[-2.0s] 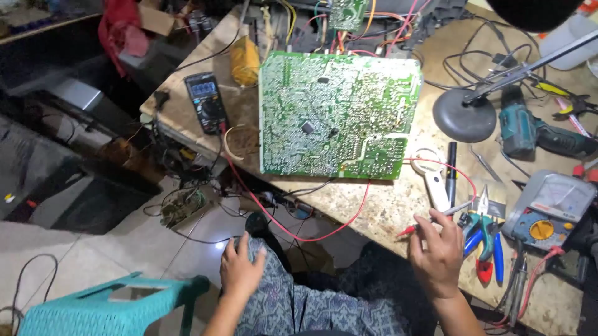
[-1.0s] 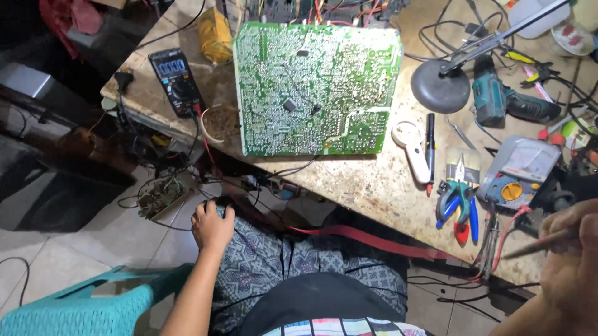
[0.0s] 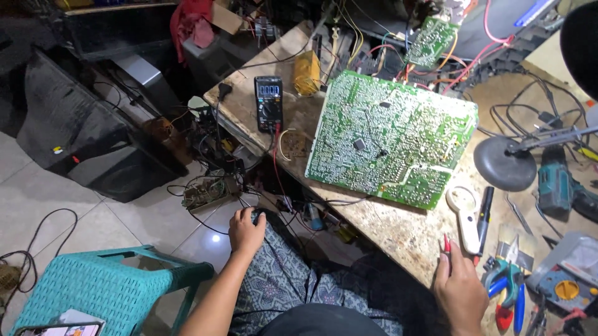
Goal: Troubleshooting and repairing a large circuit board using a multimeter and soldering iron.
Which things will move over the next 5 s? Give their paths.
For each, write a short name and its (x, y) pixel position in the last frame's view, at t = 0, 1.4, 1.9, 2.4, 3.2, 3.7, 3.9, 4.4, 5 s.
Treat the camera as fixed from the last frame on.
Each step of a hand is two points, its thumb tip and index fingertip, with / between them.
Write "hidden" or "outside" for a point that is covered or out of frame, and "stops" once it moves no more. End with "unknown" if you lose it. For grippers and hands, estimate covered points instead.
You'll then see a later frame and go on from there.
red and white multimeter probe: (448, 254) (444, 251) (459, 241) (459, 238) (459, 240) (458, 234) (458, 235) (457, 242) (455, 240)
black power plug with cord: (224, 90) (224, 90) (224, 90) (224, 90) (224, 90) (212, 97) (206, 101) (189, 112) (225, 143)
left hand: (262, 214)/(255, 210) (261, 213)/(252, 209) (267, 215)/(251, 211) (267, 214)/(251, 211) (221, 106)/(211, 106) (105, 64)/(100, 74) unknown
right hand: (443, 258)/(451, 242) (442, 262)/(451, 241) (447, 253)/(446, 239) (445, 251)/(447, 238) (446, 252)/(450, 240) (445, 245)/(448, 234) (445, 247)/(449, 235) (444, 254)/(447, 241) (439, 250)/(445, 239)

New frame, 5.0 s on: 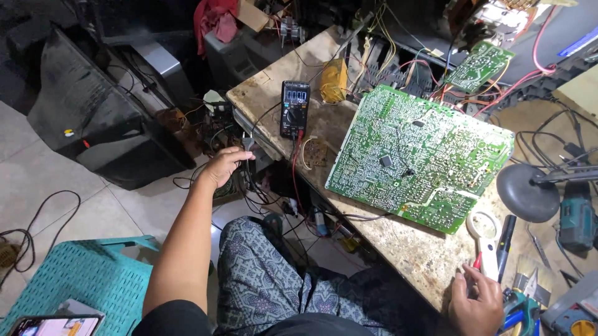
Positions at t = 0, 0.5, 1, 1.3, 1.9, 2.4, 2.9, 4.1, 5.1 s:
black power plug with cord: (248, 144) (234, 130) (212, 137) (168, 113) (132, 22) (194, 140) (209, 132) (265, 121) (268, 118)
left hand: (250, 154)/(254, 155) (235, 144)/(230, 140) (217, 142)/(211, 133) (197, 119)/(190, 108) (195, 67)/(149, 30) (208, 141)/(199, 142) (236, 127)/(222, 123) (287, 128)/(272, 119) (292, 131)/(274, 129)

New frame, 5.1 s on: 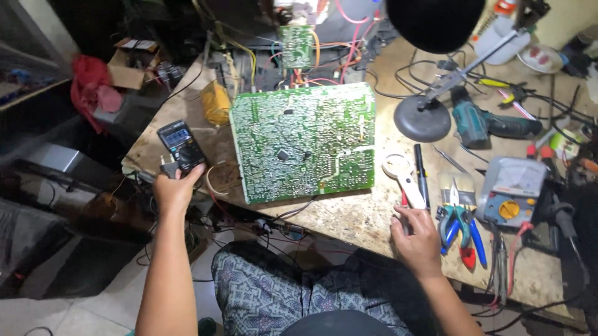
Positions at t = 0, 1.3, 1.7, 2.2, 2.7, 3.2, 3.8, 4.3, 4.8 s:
red and white multimeter probe: (406, 205) (414, 131) (404, 133) (397, 133) (400, 134) (260, 278) (263, 324) (359, 142) (373, 146)
black power plug with cord: (169, 168) (241, 248) (238, 248) (237, 247) (237, 247) (208, 245) (199, 248) (221, 241) (223, 236)
left hand: (201, 168)/(186, 173) (248, 254)/(240, 258) (246, 253)/(236, 260) (242, 253)/(235, 257) (244, 252)/(236, 256) (217, 244)/(218, 251) (205, 248)/(205, 254) (228, 246)/(220, 250) (231, 236)/(220, 250)
right hand: (394, 220)/(394, 208) (404, 124)/(401, 116) (399, 130)/(396, 127) (390, 130)/(392, 128) (394, 132)/(394, 130) (257, 300)/(255, 291) (260, 332)/(257, 330) (355, 145)/(353, 134) (372, 149)/(371, 141)

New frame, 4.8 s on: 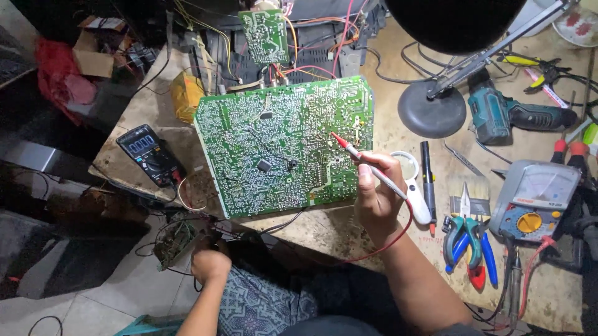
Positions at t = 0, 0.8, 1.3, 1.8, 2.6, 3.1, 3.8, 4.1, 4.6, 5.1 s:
red and white multimeter probe: (366, 163) (352, 174) (349, 175) (350, 172) (349, 173) (344, 174) (341, 174) (341, 172) (343, 170) (346, 168)
black power plug with cord: (211, 239) (211, 238) (210, 237) (151, 227) (153, 209) (155, 207) (155, 205) (153, 206) (148, 205) (148, 207)
left hand: (220, 240)/(210, 253) (216, 250)/(211, 251) (216, 242)/(212, 248) (153, 226)/(148, 224) (157, 208)/(152, 207) (155, 207)/(151, 205) (155, 203)/(151, 201) (153, 205)/(151, 202) (152, 205)/(151, 206) (150, 206)/(151, 207)
right hand: (365, 167)/(365, 156) (346, 170)/(342, 167) (343, 170)/(340, 168) (343, 173)/(339, 174) (341, 174)/(338, 173) (338, 174)/(333, 174) (334, 174)/(331, 171) (334, 174)/(330, 174) (335, 174)/(334, 172) (335, 170)/(337, 167)

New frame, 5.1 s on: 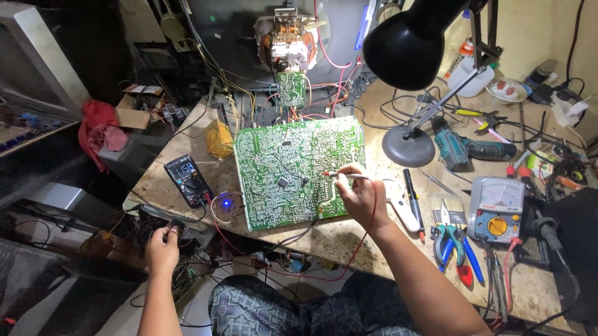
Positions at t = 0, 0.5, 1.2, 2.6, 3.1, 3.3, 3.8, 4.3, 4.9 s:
red and white multimeter probe: (348, 175) (342, 105) (338, 100) (341, 100) (340, 105) (356, 126) (411, 238) (407, 240) (404, 239)
right hand: (340, 177)/(341, 176) (344, 106)/(343, 104) (341, 102)/(342, 99) (342, 101)/(339, 98) (342, 105)/(339, 101) (357, 132)/(355, 127) (403, 250)/(400, 239) (400, 246)/(395, 238) (398, 247)/(394, 238)

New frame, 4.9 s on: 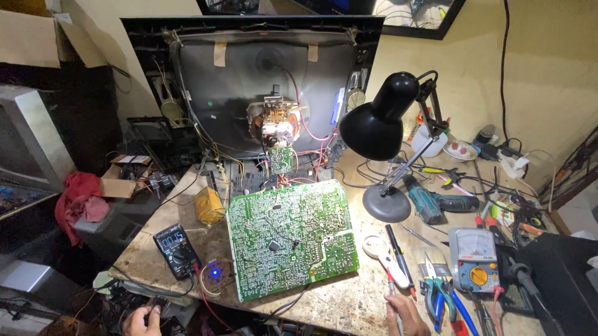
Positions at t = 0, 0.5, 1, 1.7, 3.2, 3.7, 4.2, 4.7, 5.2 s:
red and white multimeter probe: (393, 297) (393, 296) (387, 293) (375, 295) (375, 303) (375, 303) (375, 303) (375, 303) hidden
black power plug with cord: (151, 308) (112, 310) (134, 244) (133, 248) (127, 254) (130, 251) (142, 243) (142, 243) hidden
yellow taped transformer block: (209, 205) (209, 205) (209, 205) (209, 205) (209, 205) (209, 205) (209, 205) (211, 205) (149, 160)
left hand: (157, 305)/(152, 306) (118, 305)/(116, 306) (131, 257)/(125, 249) (132, 254)/(124, 258) (117, 266)/(113, 259) (118, 263)/(116, 258) (128, 247)/(119, 247) (217, 201)/(192, 193) (157, 166)/(113, 150)
right hand: (389, 306)/(383, 297) (388, 307)/(384, 297) (381, 304)/(378, 286) (386, 302)/(377, 288) (357, 227)/(353, 224) (359, 228)/(354, 224) (362, 228)/(360, 223) (352, 251)/(350, 245) (169, 203)/(194, 157)

